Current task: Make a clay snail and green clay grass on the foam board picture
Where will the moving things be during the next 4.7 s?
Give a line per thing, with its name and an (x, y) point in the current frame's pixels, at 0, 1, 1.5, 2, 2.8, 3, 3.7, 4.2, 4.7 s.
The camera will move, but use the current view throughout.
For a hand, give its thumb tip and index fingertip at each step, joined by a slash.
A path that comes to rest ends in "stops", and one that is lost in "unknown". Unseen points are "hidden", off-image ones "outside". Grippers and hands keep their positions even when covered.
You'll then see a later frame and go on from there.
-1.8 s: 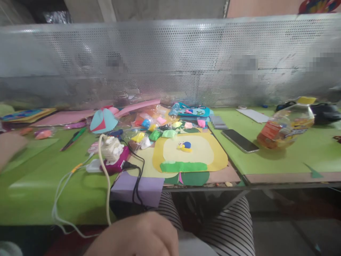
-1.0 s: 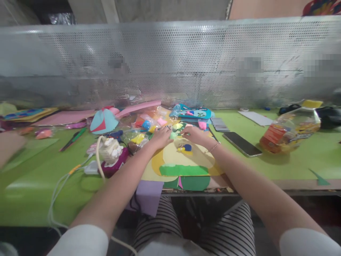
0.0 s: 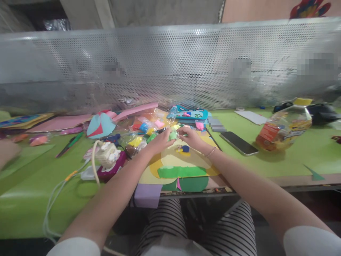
light green clay in clear plastic bag: (173, 135) (170, 136) (168, 138) (164, 139) stops
green clay grass strip: (182, 172) (182, 172) (182, 172) (182, 172) (197, 171) (197, 173) (177, 172) stops
left hand: (175, 141)/(173, 135) (169, 141)/(170, 134) (171, 151)/(171, 134) (165, 170)/(167, 171) (171, 181)/(171, 168) (171, 181)/(171, 168) (172, 181)/(175, 164) stops
right hand: (179, 135)/(176, 133) (187, 132)/(184, 131) (166, 164)/(163, 169) (175, 166)/(171, 170) (174, 185)/(170, 167) (174, 185)/(170, 169) (185, 181)/(177, 164) (179, 182)/(176, 165) (184, 179)/(179, 163)

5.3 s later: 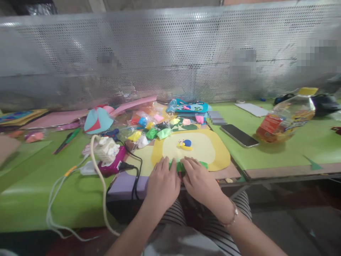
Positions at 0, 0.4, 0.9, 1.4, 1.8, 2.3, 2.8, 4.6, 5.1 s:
green clay grass strip: (181, 166) (200, 165) (179, 167) (179, 166) (177, 167) (179, 167) (179, 166) (183, 166) (183, 166)
left hand: (174, 173)/(175, 160) (175, 175)/(176, 162) (175, 174)/(174, 162) (175, 174)/(175, 160) (175, 173)/(173, 159) (174, 173)/(167, 160) (177, 173)/(171, 160) unknown

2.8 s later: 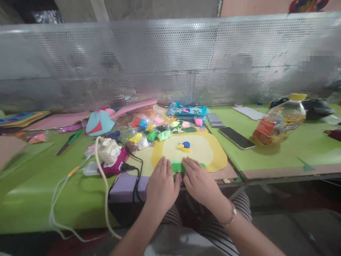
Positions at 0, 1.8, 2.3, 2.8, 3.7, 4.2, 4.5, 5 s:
light green clay in clear plastic bag: (164, 135) (164, 135) (164, 135) (168, 133) (177, 132) stops

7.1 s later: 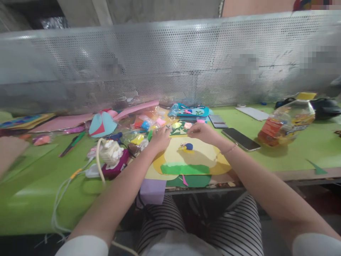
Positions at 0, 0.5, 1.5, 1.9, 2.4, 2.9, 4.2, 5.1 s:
left hand: (170, 137)/(171, 130) (176, 174)/(185, 166) (182, 179)/(184, 166) (182, 178)/(184, 165) (182, 177)/(188, 164) (180, 178)/(186, 166) (186, 178)/(188, 164) (187, 179)/(189, 169)
right hand: (188, 137)/(186, 137) (197, 172)/(183, 157) (185, 186)/(179, 165) (183, 184)/(182, 165) (191, 184)/(188, 164) (179, 182)/(183, 162) (190, 175)/(187, 160) (195, 180)/(188, 166)

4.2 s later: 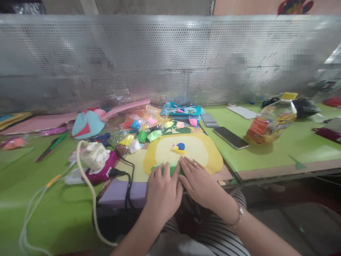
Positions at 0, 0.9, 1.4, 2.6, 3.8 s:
left hand: (177, 180)/(180, 164) (178, 180)/(180, 169) stops
right hand: (181, 176)/(178, 160) (187, 181)/(180, 167) (187, 179)/(183, 165) (184, 176)/(178, 162) (180, 162)/(169, 155)

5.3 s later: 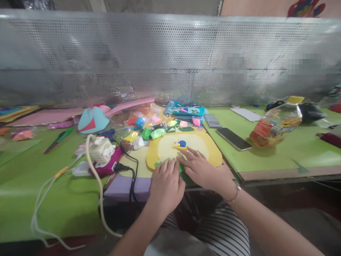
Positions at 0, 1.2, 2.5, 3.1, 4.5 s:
green clay grass strip: (181, 169) (177, 168) (161, 164) (186, 164) (161, 165)
left hand: (179, 177)/(180, 163) (176, 177)/(176, 162) (185, 175)/(184, 159) stops
right hand: (186, 167)/(176, 159) (184, 167)/(174, 161) (184, 173)/(180, 159) (189, 171)/(190, 159) (186, 170)/(179, 159)

